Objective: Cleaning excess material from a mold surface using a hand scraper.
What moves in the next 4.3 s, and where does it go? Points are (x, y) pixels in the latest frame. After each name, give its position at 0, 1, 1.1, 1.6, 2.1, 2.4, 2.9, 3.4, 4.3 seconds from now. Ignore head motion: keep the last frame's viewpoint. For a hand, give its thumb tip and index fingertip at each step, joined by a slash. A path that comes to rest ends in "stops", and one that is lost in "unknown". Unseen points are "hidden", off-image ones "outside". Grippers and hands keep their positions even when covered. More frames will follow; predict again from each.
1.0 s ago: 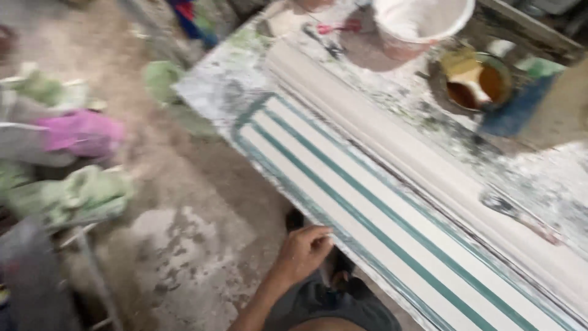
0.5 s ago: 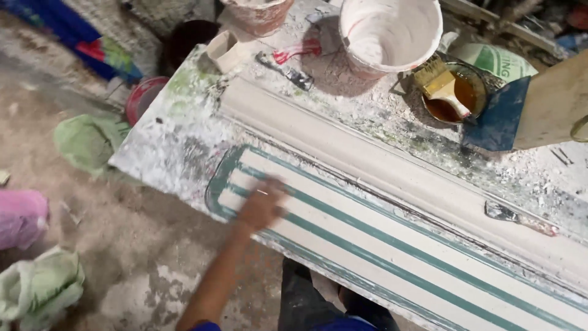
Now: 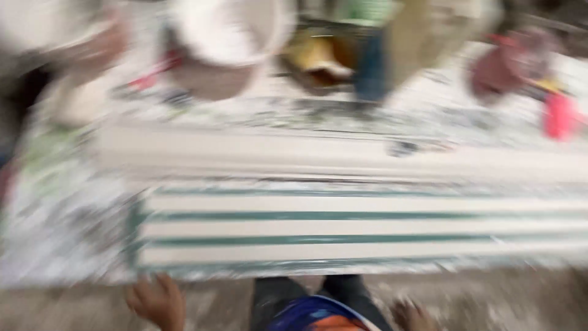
metal hand scraper with reddish handle: (419, 148) (236, 215) (200, 217) (164, 218) (182, 234) (164, 245) (175, 245) (168, 243) (265, 127)
left hand: (157, 276)/(143, 276) (201, 235)/(158, 232) (201, 236)/(161, 235) (194, 252)/(155, 238) (210, 241)/(160, 242) (194, 253)/(150, 253) (186, 253)/(153, 249) (171, 258)/(137, 256) (207, 243)/(176, 235)
right hand: (397, 315)/(397, 300) (254, 228)/(234, 215) (215, 228)/(203, 219) (167, 231)/(168, 219) (188, 250)/(186, 235) (176, 263)/(165, 246) (191, 265)/(176, 247) (180, 265)/(168, 244) (276, 139)/(265, 128)

